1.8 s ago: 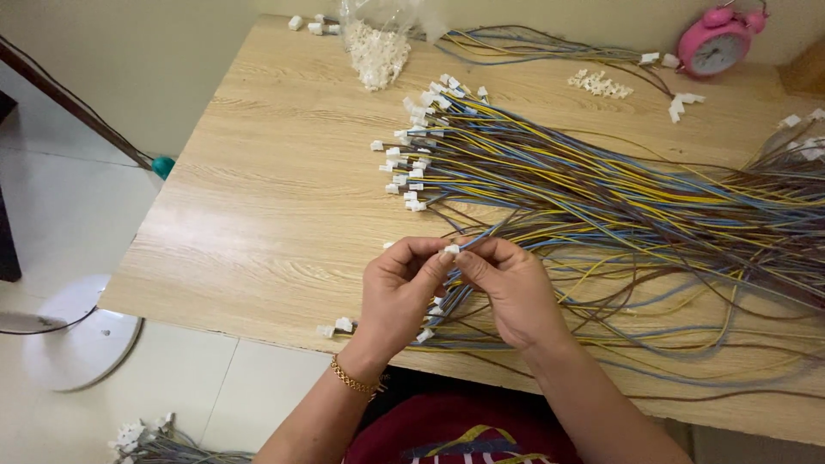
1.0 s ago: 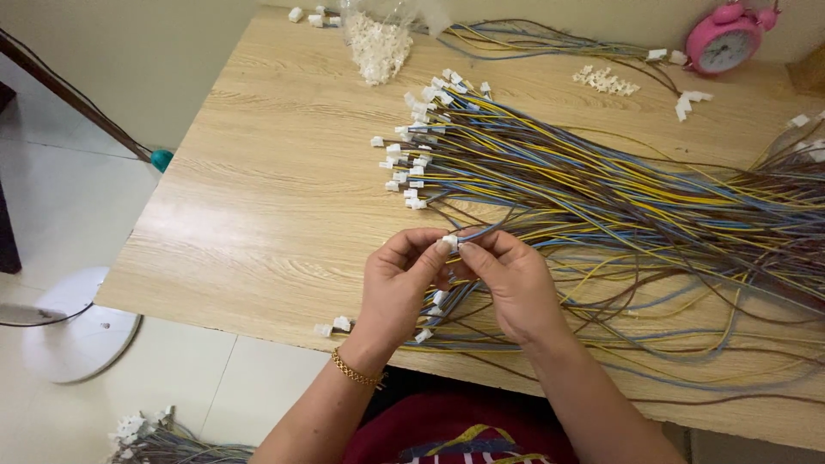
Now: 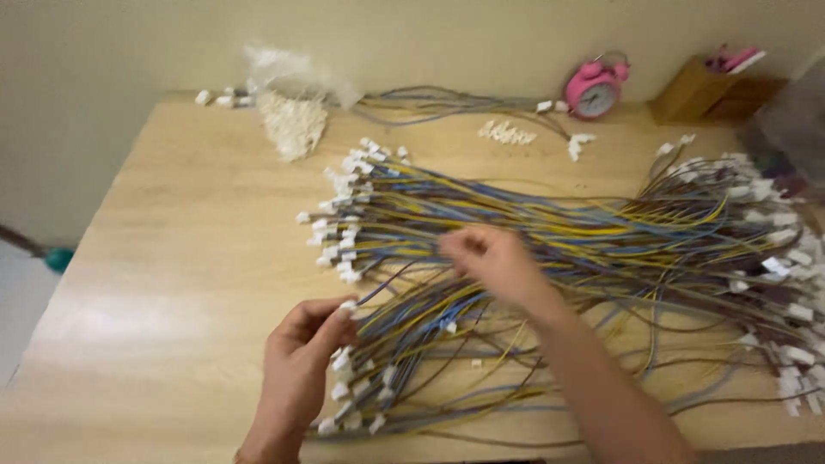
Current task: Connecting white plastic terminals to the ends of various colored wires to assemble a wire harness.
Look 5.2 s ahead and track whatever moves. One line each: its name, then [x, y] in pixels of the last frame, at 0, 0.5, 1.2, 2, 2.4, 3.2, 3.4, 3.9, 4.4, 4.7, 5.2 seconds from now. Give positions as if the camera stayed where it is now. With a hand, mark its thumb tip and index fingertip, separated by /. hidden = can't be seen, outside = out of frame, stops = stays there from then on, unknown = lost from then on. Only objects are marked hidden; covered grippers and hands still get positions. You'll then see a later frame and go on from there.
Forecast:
wire harness with white connector: [349, 307] [340, 317] [337, 292] [349, 299] [363, 307] [368, 312] [371, 312] [367, 312] [360, 335] [339, 337] [327, 336]
left hand: [344, 314]/[349, 308] [332, 319]/[334, 312] [328, 297]/[332, 293] [338, 308]/[340, 293] [352, 316]/[354, 306] [360, 321]/[361, 311] [361, 321]/[364, 311] [357, 321]/[358, 309] [350, 339]/[352, 331] [331, 344]/[333, 337] [327, 250]/[325, 248]
right hand: [446, 248]/[442, 244] [487, 136]/[483, 130] [480, 134]/[484, 130] [375, 317]/[367, 308] [385, 310]/[376, 306] [379, 319]/[370, 313] [380, 316]/[371, 308] [384, 317]/[376, 318] [379, 336]/[377, 343] [385, 309]/[384, 299] [402, 314]/[399, 304]

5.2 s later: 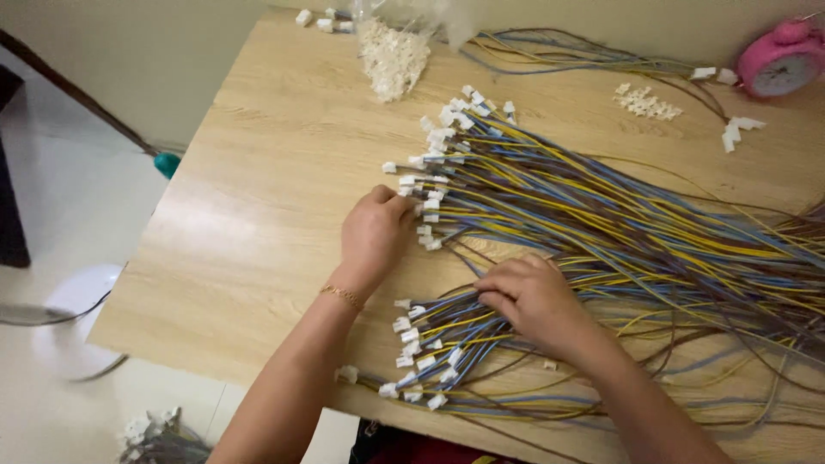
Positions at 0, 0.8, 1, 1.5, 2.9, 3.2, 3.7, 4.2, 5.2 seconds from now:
wire harness with white connector: [415, 206] [412, 258] [417, 250] [442, 238] [459, 284] [459, 283] [456, 284] [461, 286] [447, 289]
small white plastic clip: hidden hidden hidden [534, 215] [488, 297] [501, 305] [501, 302] [489, 303] [482, 322]
left hand: [413, 214]/[411, 210] [406, 265]/[409, 253] [409, 257]/[414, 246] [433, 239]/[443, 231] [445, 281]/[457, 273] [446, 282]/[456, 274] [444, 281]/[457, 271] [452, 287]/[458, 274] [445, 283]/[450, 276]
right hand: [485, 298]/[482, 285] [600, 93]/[607, 86] [602, 89]/[605, 90] [550, 211]/[535, 203] [500, 306]/[493, 293] [514, 305]/[504, 298] [519, 301]/[497, 291] [493, 314]/[487, 296] [480, 332]/[481, 308]

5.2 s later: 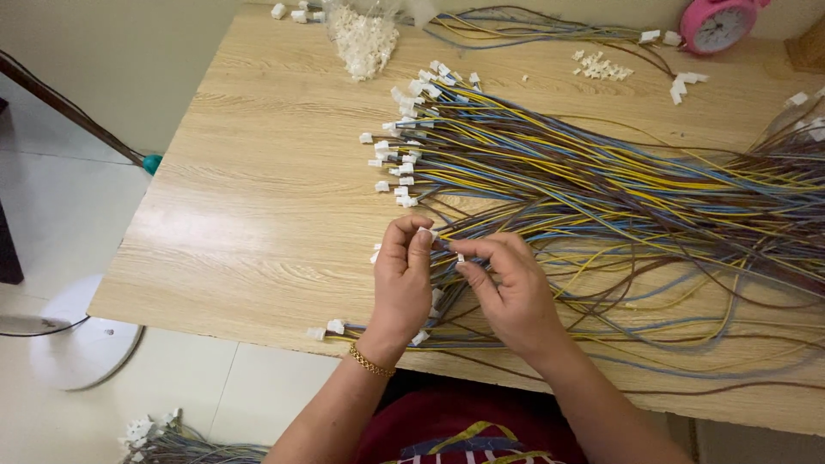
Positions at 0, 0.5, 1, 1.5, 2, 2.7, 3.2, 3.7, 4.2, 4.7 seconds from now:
wire harness with white connector: [428, 235] [431, 231] [436, 230] [434, 232] [423, 236] [431, 233] [437, 238] [443, 238] stops
small white plastic clip: [460, 259] [468, 254] [477, 247] [454, 270] [450, 258] [450, 241] [442, 240] [447, 239] hidden hidden
left hand: [427, 232]/[432, 226] [422, 230]/[430, 222] [428, 233]/[437, 218] [421, 227]/[431, 226] [409, 224]/[411, 244] [414, 225]/[424, 239] [421, 229]/[433, 243] [433, 236]/[436, 251] [425, 231]/[432, 246] [430, 237]/[435, 252]
right hand: [459, 268]/[459, 247] [465, 262]/[465, 243] [476, 256]/[475, 238] [456, 272]/[457, 257] [450, 265]/[449, 251] [451, 247]/[448, 237] [448, 242]/[439, 236] [452, 243]/[448, 236] stops

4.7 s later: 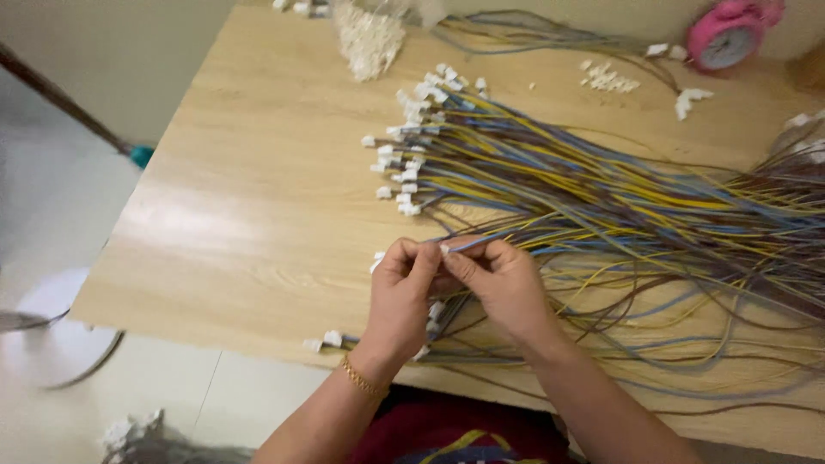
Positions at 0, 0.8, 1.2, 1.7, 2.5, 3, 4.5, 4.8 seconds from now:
wire harness with white connector: [445, 250] [404, 237] [406, 211] [413, 225] [422, 236] [423, 242] [394, 274] [372, 251]
small white plastic clip: [532, 85] [526, 81] [523, 79] [428, 260] [424, 245] [425, 248] hidden hidden
left hand: [429, 247]/[434, 261] [387, 224]/[398, 221] [400, 208]/[408, 198] [402, 227]/[406, 218] [413, 241]/[416, 230] [415, 246]/[419, 237] [390, 276]/[393, 267] [373, 164]/[372, 136]
right hand: [452, 255]/[446, 250] [518, 94]/[527, 86] [535, 78]/[529, 72] [439, 261]/[430, 251] [434, 246]/[426, 240] [433, 251]/[426, 248] [446, 239]/[447, 232] [450, 246]/[451, 239]

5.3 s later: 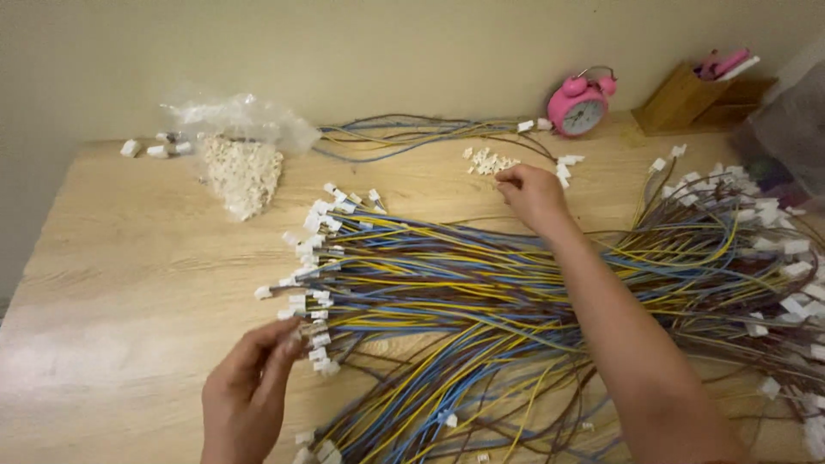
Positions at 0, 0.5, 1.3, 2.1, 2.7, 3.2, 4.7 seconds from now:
wire harness with white connector: [302, 335] [299, 349] [318, 388] [328, 426] [357, 411] [365, 419] [366, 432]
small white plastic clip: hidden hidden [389, 407] [375, 446] [366, 412] [372, 417] [373, 432]
left hand: [290, 345]/[293, 325] [290, 362]/[293, 347] [309, 396]/[320, 375] [323, 427]/[330, 412] [349, 422]/[357, 401] [360, 436]/[363, 414] [361, 447]/[366, 424]
right hand: [500, 184]/[500, 177] [467, 176]/[474, 176] [399, 415]/[386, 392] [379, 460]/[367, 433] [379, 417]/[367, 406] [384, 424]/[375, 407] [387, 437]/[381, 432]

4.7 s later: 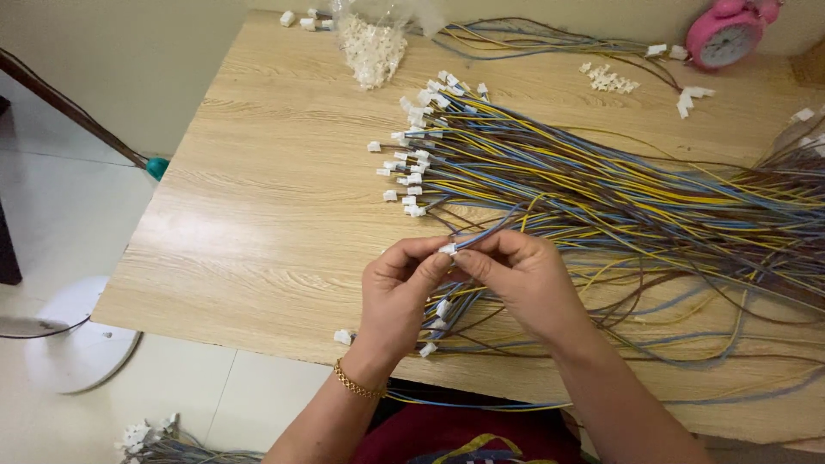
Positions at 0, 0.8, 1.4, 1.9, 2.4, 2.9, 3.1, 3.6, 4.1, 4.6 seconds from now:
wire harness with white connector: [449, 250] [409, 239] [413, 245] [415, 249] [423, 223] [435, 240] [440, 243] [444, 245] [445, 248] [449, 250]
small white plastic clip: hidden hidden hidden hidden [500, 210] [468, 250] [477, 246] [472, 260] stops
left hand: [443, 258]/[450, 245] [404, 246]/[408, 237] unknown
right hand: [466, 257]/[460, 256] [588, 84]/[590, 77] [573, 75]/[576, 74] [573, 74]/[581, 76] [522, 202]/[503, 198] [482, 253]/[479, 249] [489, 250]/[478, 238] [483, 262]/[473, 255] [482, 263]/[475, 250] [477, 265]/[470, 252]

